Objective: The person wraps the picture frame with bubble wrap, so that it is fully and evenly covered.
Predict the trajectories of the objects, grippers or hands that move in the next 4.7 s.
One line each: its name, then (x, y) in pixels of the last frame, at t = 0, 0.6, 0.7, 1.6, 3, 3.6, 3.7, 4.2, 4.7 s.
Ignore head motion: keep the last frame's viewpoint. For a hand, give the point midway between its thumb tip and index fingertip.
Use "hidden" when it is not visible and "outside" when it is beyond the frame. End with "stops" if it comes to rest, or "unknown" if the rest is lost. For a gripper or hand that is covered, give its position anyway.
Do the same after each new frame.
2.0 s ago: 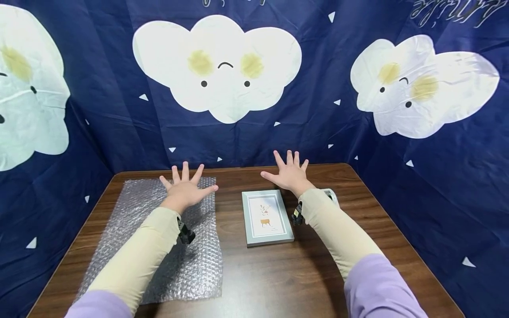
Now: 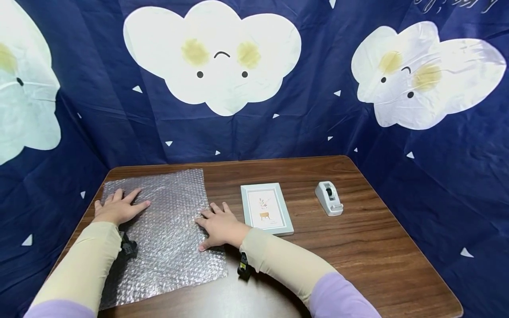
left hand: (134, 195) (119, 207) (118, 209) (116, 225) (217, 191) (240, 209) (241, 212) (244, 220) (243, 216)
right hand: (188, 236) (201, 217) (203, 216) (212, 204) (261, 173) (275, 193) (274, 196) (270, 202) (271, 200)

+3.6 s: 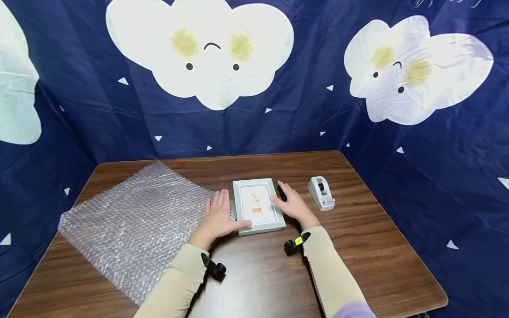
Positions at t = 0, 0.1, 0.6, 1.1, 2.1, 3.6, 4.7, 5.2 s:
pale blue picture frame: (258, 205) (258, 205) (258, 205) (257, 203) (256, 193) (239, 195) (244, 190) (219, 193)
left hand: (231, 205) (232, 209) (235, 216) (235, 212) (233, 205) (208, 190) (210, 181) (186, 185)
right hand: (267, 189) (266, 192) (262, 197) (263, 196) (264, 182) (255, 183) (261, 178) (238, 181)

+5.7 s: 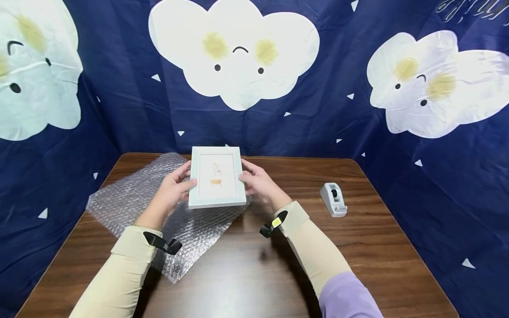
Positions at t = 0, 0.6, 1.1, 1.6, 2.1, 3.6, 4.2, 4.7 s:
clear bubble wrap sheet: (172, 205) (172, 205) (172, 205) (172, 205) (172, 205) (216, 209) (231, 212) (230, 211)
pale blue picture frame: (216, 176) (185, 179) (169, 190) (165, 197) (168, 200) (216, 203) (231, 205) (231, 204)
left hand: (185, 170) (155, 173) (140, 184) (135, 192) (137, 198) (186, 201) (202, 202) (202, 201)
right hand: (232, 168) (203, 170) (186, 182) (180, 189) (182, 190) (229, 195) (244, 198) (245, 199)

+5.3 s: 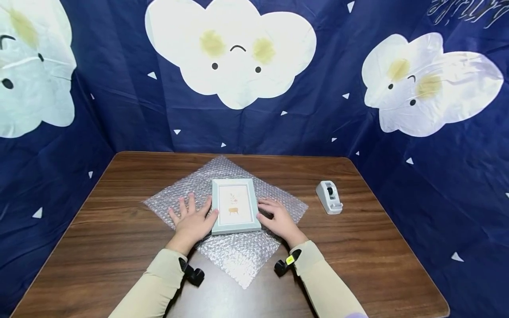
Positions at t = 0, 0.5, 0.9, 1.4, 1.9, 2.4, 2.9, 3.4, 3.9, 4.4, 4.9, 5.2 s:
right hand: (250, 211) (256, 235) (255, 253) (260, 242) (251, 252) (240, 252) (237, 207) (235, 202) (235, 204) (235, 205) (235, 199) (237, 194)

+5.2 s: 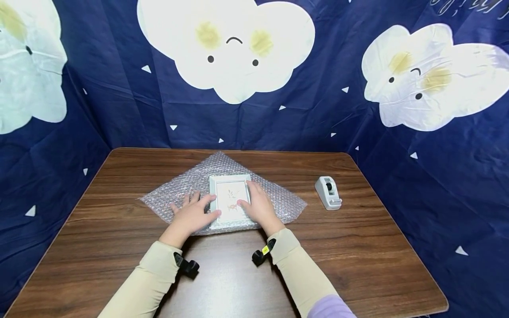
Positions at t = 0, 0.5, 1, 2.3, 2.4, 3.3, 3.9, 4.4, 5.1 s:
left hand: (210, 203) (212, 204) (212, 206) (216, 215) (216, 216) (217, 215) (217, 214) stops
right hand: (235, 191) (238, 188) (244, 174) (235, 171) (232, 169) (215, 155) (216, 155) (217, 162) (220, 181)

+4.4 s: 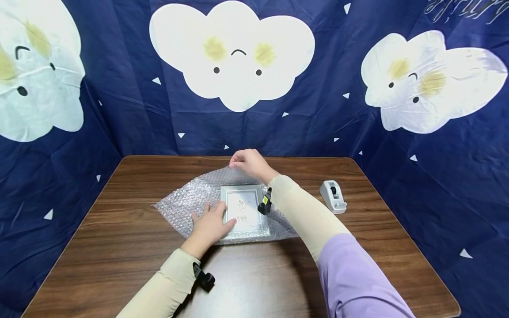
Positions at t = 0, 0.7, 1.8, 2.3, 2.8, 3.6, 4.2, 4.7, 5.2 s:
right hand: (223, 166) (226, 184) (227, 210) (227, 213) (230, 219) (234, 216) (242, 200) (253, 194) (283, 196)

